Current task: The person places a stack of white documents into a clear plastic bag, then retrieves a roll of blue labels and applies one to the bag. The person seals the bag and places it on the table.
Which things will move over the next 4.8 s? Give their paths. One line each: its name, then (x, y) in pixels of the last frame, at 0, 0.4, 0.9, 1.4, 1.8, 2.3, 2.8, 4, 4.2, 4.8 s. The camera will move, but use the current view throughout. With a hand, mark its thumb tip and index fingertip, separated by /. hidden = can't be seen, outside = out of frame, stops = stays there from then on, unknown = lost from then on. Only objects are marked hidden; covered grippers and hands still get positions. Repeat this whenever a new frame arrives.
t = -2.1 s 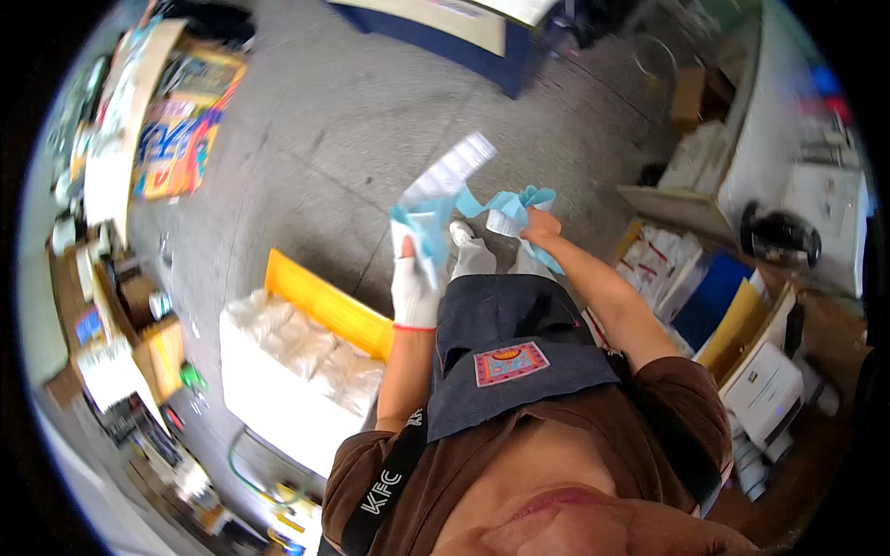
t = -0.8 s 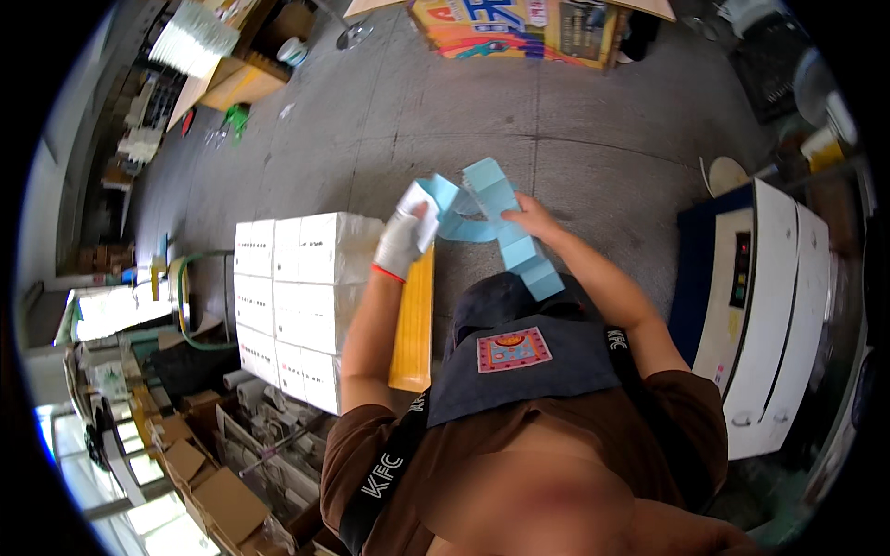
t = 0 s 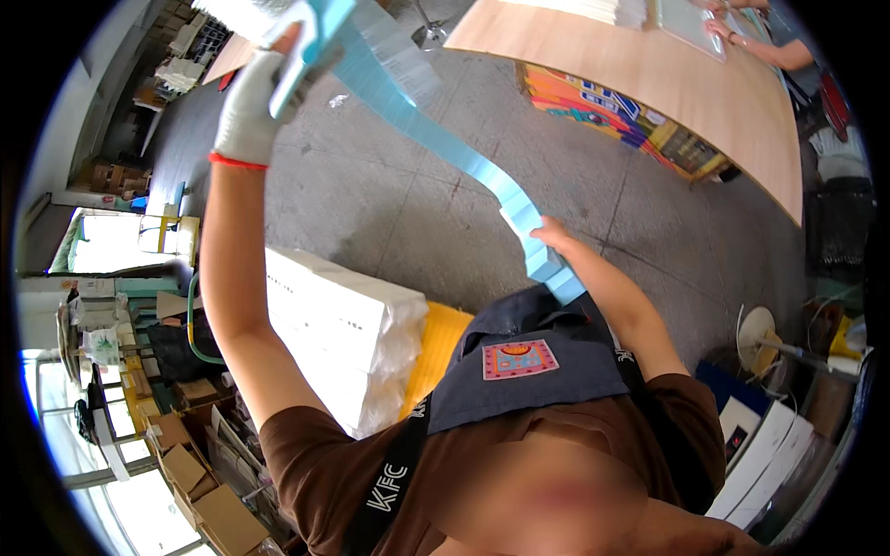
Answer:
strip of blue-backed white labels: (438, 139) (420, 108) (357, 102) (328, 62) (316, 30) (292, 3) outside outside outside outside
left hand: (293, 47)/(312, 37) (383, 101)/(390, 109) (331, 123)/(334, 125) (322, 81)/(325, 84) (313, 46)/(319, 49) (298, 15)/(304, 16) outside outside outside outside
right hand: (531, 230)/(534, 220) (435, 130)/(435, 132) (383, 101)/(384, 101) (352, 58)/(344, 70) (328, 34)/(326, 44) (317, 5)/(317, 9) outside/(329, 2) outside outside outside

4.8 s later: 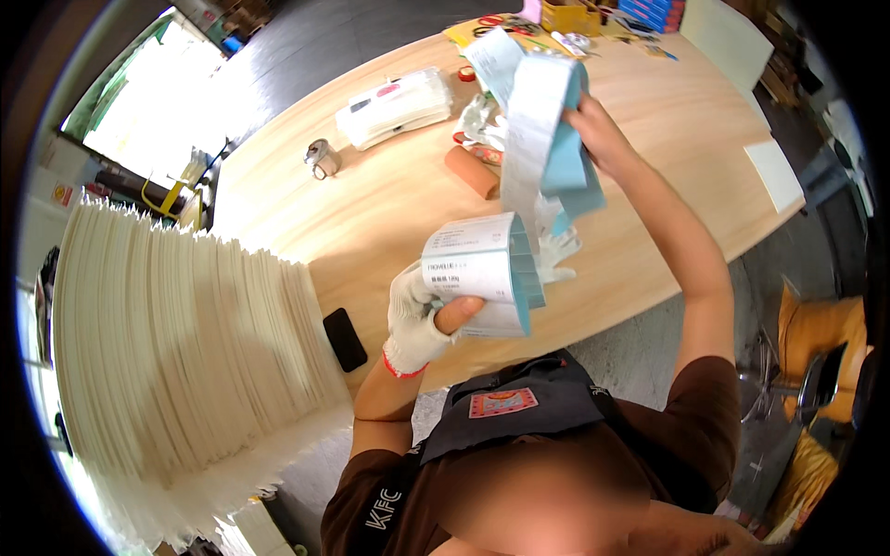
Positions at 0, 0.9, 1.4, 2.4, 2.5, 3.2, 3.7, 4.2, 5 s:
strip of blue-backed white labels: (528, 174) (434, 144) (472, 158) (493, 179) (484, 176) (495, 166) (464, 146) stops
left hand: (483, 300)/(483, 274) (494, 247)/(501, 245) (496, 285)/(504, 283) (521, 298)/(505, 265) (520, 295)/(498, 261) (519, 257)/(507, 226) outside outside outside
right hand: (550, 104)/(540, 87) (482, 188)/(490, 216) (499, 180)/(494, 157) outside outside outside outside unknown

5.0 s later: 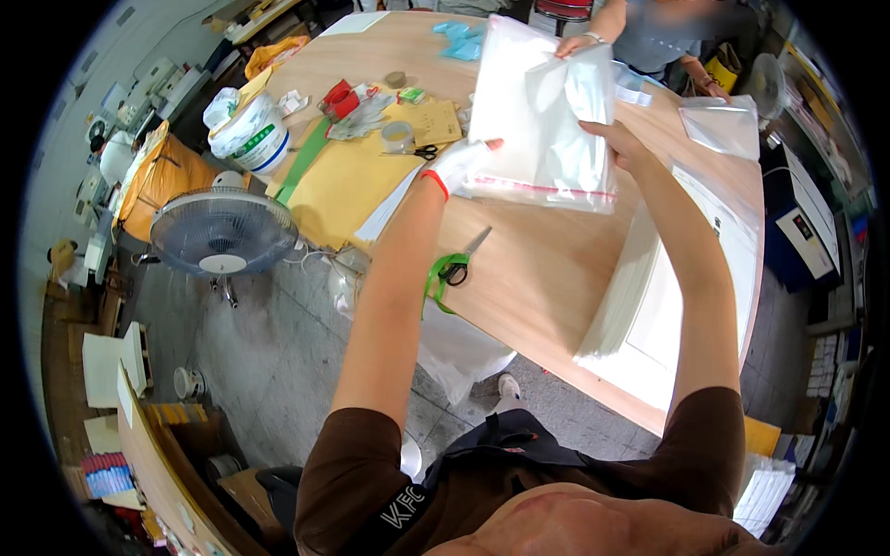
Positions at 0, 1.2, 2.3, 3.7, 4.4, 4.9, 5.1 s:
clear plastic bags with pink seal strips: (542, 118) outside outside (178, 533) stops
left hand: (502, 141)/(495, 139) outside outside (198, 530)/(189, 529) stops
right hand: (580, 125)/(582, 119) outside/(285, 554) outside (187, 509)/(186, 508) (185, 506)/(182, 509) stops

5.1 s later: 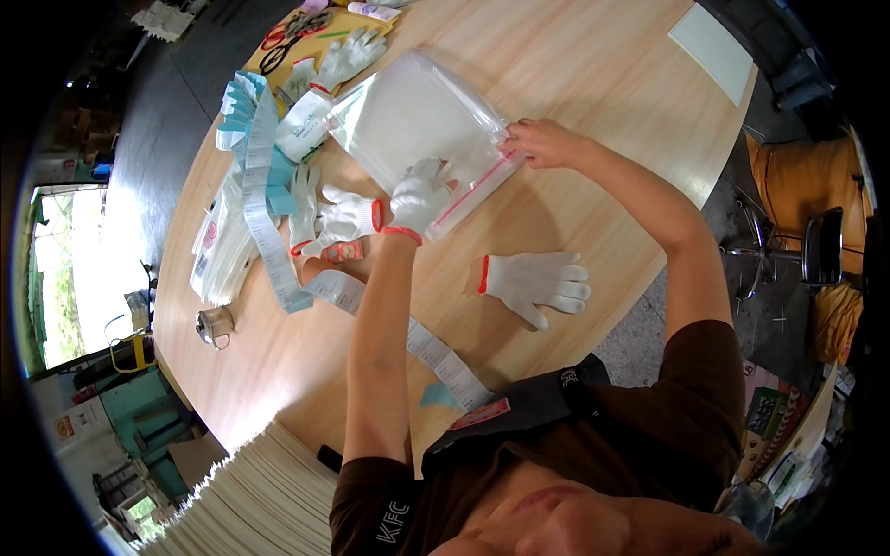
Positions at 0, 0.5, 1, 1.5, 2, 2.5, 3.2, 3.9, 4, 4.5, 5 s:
clear plastic bags with pink seal strips: (423, 136) (411, 126) (408, 127) (408, 124) (412, 130) stops
left hand: (453, 183)/(440, 165) (457, 170)/(447, 167) (464, 180)/(449, 162) (447, 164)/(442, 158) stops
right hand: (527, 156)/(506, 149) (492, 127)/(500, 126) (487, 124)/(492, 126) (476, 131)/(495, 119) (479, 158)/(488, 146) (465, 148)/(481, 145) (463, 155)/(474, 154) (474, 158)/(483, 162) (479, 161)/(484, 166) (515, 155)/(517, 160) (480, 117)/(491, 104)

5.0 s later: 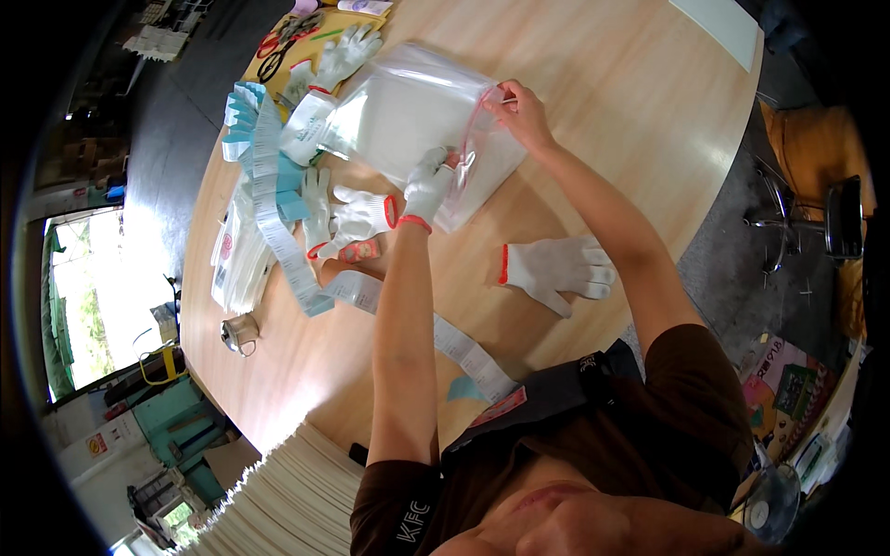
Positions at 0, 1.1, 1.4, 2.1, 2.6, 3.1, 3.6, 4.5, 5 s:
clear plastic bags with pink seal strips: (417, 122) (415, 127) (417, 127) (417, 130) (415, 130) (417, 129) (416, 129) (396, 132) (392, 131)
smaller stack of translucent white bags: hidden hidden hidden hidden hidden hidden hidden (447, 96) (446, 124)
left hand: (453, 157)/(450, 157) (455, 155)/(454, 157) (453, 157)/(445, 161) (456, 156)/(446, 172) (455, 156)/(449, 160) (455, 158)/(448, 165) (461, 161)/(452, 162) (452, 161)/(443, 162) (440, 173)/(435, 166)
right hand: (484, 103)/(495, 89) (493, 106)/(487, 102) (472, 135)/(474, 117) (511, 124)/(513, 122) (490, 116)/(493, 115) (506, 112)/(501, 88) (491, 121)/(498, 121) (473, 150)/(481, 121) (470, 212)/(458, 178)

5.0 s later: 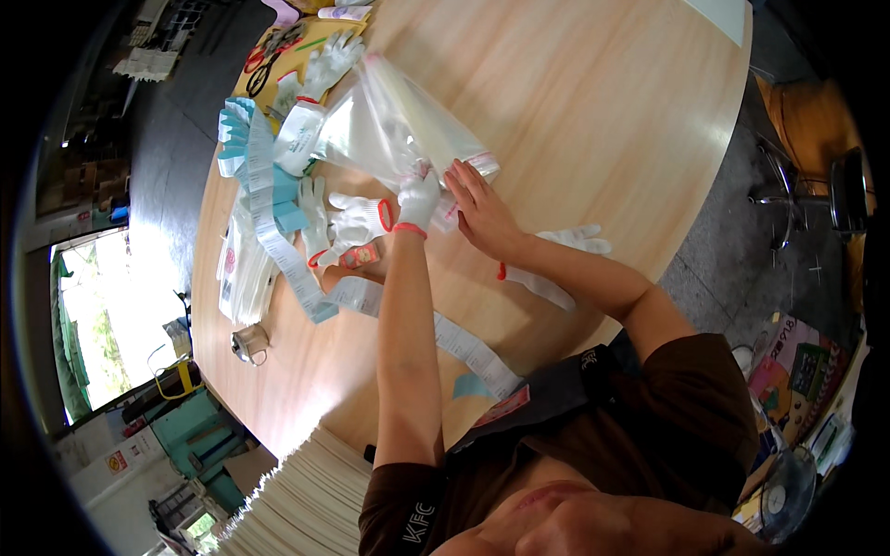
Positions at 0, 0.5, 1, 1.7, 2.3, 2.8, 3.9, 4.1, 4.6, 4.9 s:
clear plastic bags with pink seal strips: (382, 133) (384, 131) (358, 120) (292, 476) (440, 399) (443, 389) (448, 399) (449, 399) (443, 407) (444, 398)
smaller stack of translucent white bags: (434, 122) (455, 120) (441, 132) stops
left hand: (434, 171)/(428, 165) (431, 169)/(423, 166) (388, 145)/(375, 145) (321, 502)/(307, 489) (470, 434)/(439, 418) (463, 447)/(450, 446) (495, 443)/(497, 435) (495, 443)/(498, 434) (490, 445)/(495, 432) (485, 440)/(491, 431)
right hand: (465, 209)/(450, 176) (475, 209)/(451, 180) (489, 186)/(473, 159) (486, 297)/(481, 289) (476, 349)/(466, 327) (422, 355)/(398, 337) (498, 420)/(478, 419) (497, 419)/(482, 420) (488, 409)/(468, 397) (504, 388)/(487, 373)

